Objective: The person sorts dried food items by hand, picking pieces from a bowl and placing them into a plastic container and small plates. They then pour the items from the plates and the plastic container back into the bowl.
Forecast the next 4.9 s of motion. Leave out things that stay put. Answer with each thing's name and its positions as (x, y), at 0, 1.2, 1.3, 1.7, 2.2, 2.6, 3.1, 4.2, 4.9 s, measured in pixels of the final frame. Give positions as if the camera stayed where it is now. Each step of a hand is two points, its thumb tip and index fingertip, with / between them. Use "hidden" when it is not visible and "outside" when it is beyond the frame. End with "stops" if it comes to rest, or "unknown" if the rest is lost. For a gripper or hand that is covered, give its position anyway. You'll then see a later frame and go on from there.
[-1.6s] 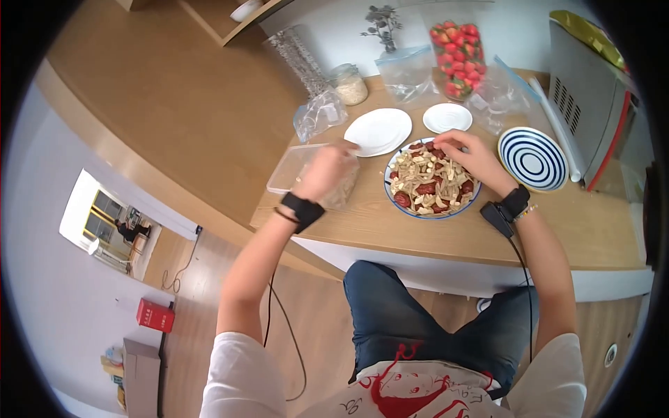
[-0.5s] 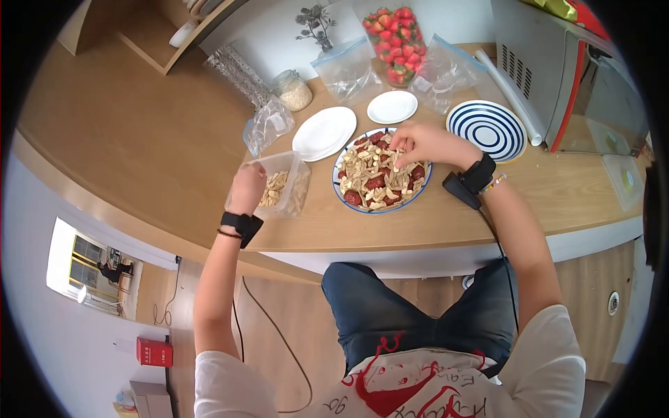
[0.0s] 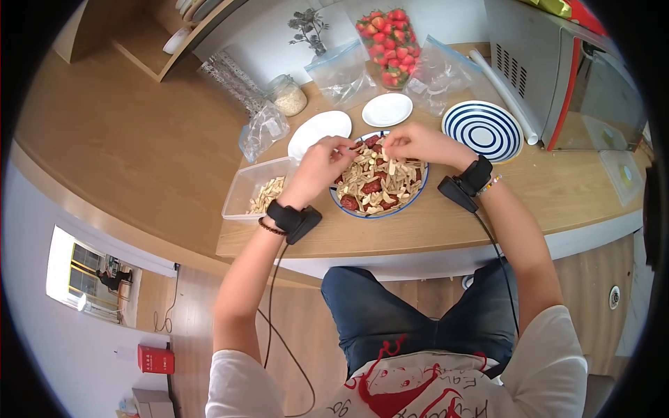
pale dried root slice: (385, 156) (375, 154) (372, 155) (250, 176) hidden hidden hidden hidden hidden
pale dried root slice: hidden hidden hidden hidden (398, 153) (378, 152) (349, 151) hidden hidden
pale dried root slice: hidden hidden hidden hidden hidden hidden hidden (388, 130) (382, 147)
left hand: (351, 154)/(349, 147) (358, 166)/(357, 156) (368, 162)/(368, 157) (262, 171)/(258, 172) (304, 157)/(305, 152) (362, 136)/(383, 142) (340, 145)/(354, 139) (294, 153)/(301, 148) (367, 140)/(384, 134)
right hand: (389, 154)/(387, 155) (383, 154)/(379, 150) (382, 156)/(379, 153) (412, 182)/(408, 164) (395, 145)/(391, 144) (382, 140)/(375, 138) (387, 126)/(380, 125) (388, 138)/(382, 133) (384, 129)/(374, 128)

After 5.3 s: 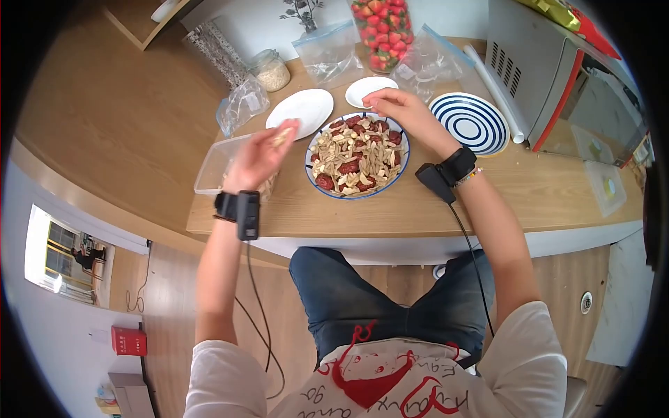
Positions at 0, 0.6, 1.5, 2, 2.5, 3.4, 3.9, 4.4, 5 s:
pale dried root slice: hidden hidden (350, 128) (225, 150) hidden hidden hidden hidden hidden
pale dried root slice: hidden hidden hidden hidden hidden hidden (374, 139) (353, 128) hidden
left hand: (274, 130)/(291, 123) (230, 142)/(240, 135) (337, 123)/(356, 120) (214, 137)/(232, 142) (332, 126)/(335, 122) (236, 160)/(230, 153) (296, 140)/(299, 129) (344, 122)/(359, 121) (223, 134)/(234, 131)
right hand: (373, 102)/(365, 101) (371, 132)/(361, 126) (374, 102)/(364, 101) (384, 120)/(372, 118) (367, 125)/(352, 122) (390, 162)/(381, 149) (379, 138)/(376, 136) (368, 123)/(360, 119) (396, 148)/(394, 140)

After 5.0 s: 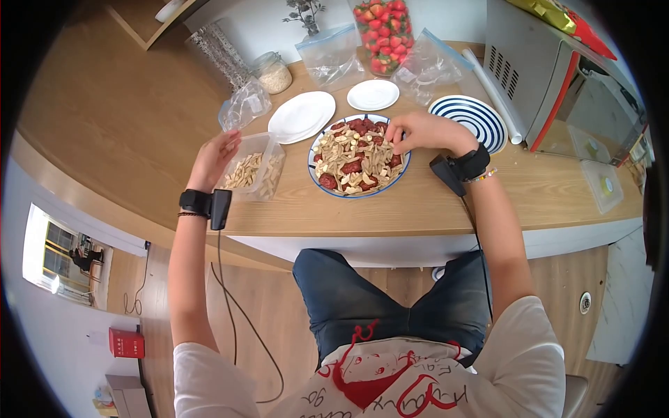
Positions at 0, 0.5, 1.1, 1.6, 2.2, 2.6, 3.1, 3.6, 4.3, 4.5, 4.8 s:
pale dried root slice: hidden hidden hidden hidden hidden hidden hidden (353, 155) (228, 141) (222, 153) (231, 155)
left hand: (227, 133)/(238, 131) (274, 130)/(280, 123) (359, 193)/(367, 171) (353, 189)/(367, 170) (354, 188)/(363, 174) (353, 189)/(361, 177) (351, 188)/(360, 177) (347, 159)/(354, 148) (223, 140)/(226, 141) (219, 151)/(222, 150) (228, 150)/(228, 155)
right hand: (398, 148)/(396, 140) (397, 148)/(395, 145) (376, 142)/(375, 141) (371, 133)/(368, 132) (371, 127)/(368, 125) stops

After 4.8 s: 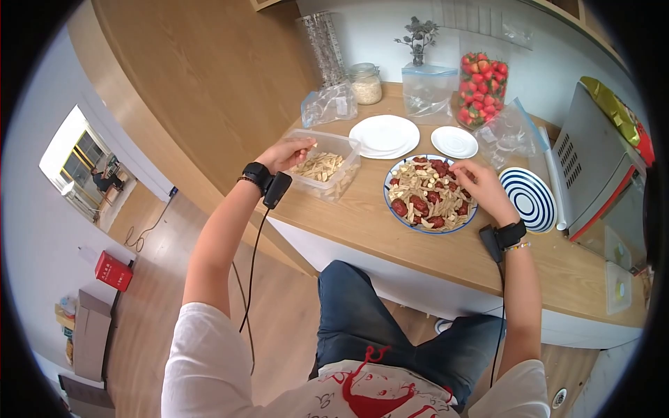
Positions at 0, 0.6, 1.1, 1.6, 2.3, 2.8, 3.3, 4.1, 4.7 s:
pale dried root slice: hidden hidden hidden hidden hidden hidden (420, 172) (361, 139) hidden
left hand: (313, 140)/(311, 145) (308, 139)/(309, 147) (362, 150)/(365, 151) (412, 214)/(405, 200) (409, 212)/(414, 200) (412, 197)/(418, 185) (414, 167)/(419, 155) (351, 132)/(361, 129) (300, 130)/(311, 133)
right hand: (459, 173)/(456, 169) (459, 173)/(456, 169) (448, 203)/(445, 197) (431, 226)/(432, 218) (434, 207)/(437, 202) (438, 196)/(440, 190) (443, 176)/(443, 171) (439, 144)/(431, 136) (409, 164)/(408, 152)

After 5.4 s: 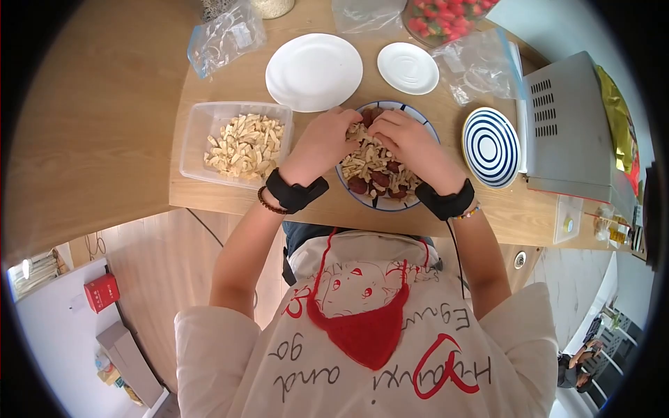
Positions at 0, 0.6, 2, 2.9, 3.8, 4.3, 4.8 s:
pale dried root slice: hidden hidden (371, 119) (356, 134) (256, 135) hidden hidden
left hand: (355, 139)/(359, 121) (359, 136)/(360, 120) (370, 121)/(371, 115) (356, 144)/(353, 129) (260, 146)/(258, 133) (218, 136)/(219, 138) (225, 163)/(245, 171)
right hand: (381, 140)/(375, 132) (414, 138)/(408, 128) (435, 143)/(435, 135) (443, 173)/(443, 154) (424, 169)/(424, 157) (386, 171)/(388, 155) (322, 152)/(317, 127)

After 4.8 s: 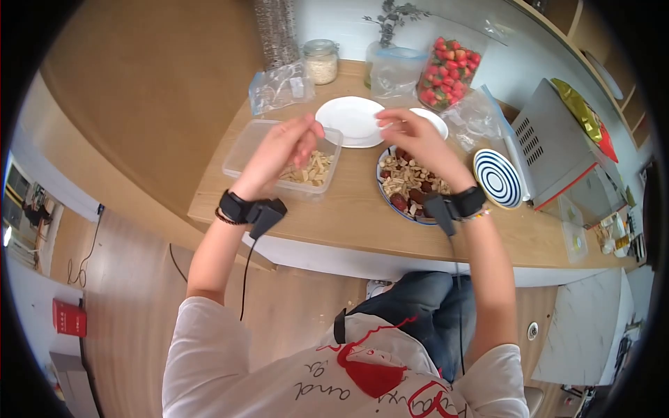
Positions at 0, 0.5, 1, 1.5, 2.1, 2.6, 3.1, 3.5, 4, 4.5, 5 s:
small dried food piece: hidden hidden hidden hidden (451, 164) (450, 163) (448, 162) (447, 162) (456, 156) (465, 150) hidden
left hand: (312, 114)/(322, 133) (375, 125)/(369, 147) (370, 140)/(365, 160) (367, 140)/(368, 154) (370, 141)/(371, 153) unknown
right hand: (385, 134)/(380, 119) (428, 161)/(424, 153) (432, 156)/(432, 152) (462, 146)/(449, 145) (450, 152)/(442, 143) (444, 151)/(430, 142) (447, 179)/(444, 171) (453, 169)/(450, 163) (437, 169)/(439, 164) (469, 146)/(462, 146) (458, 155)/(451, 157)

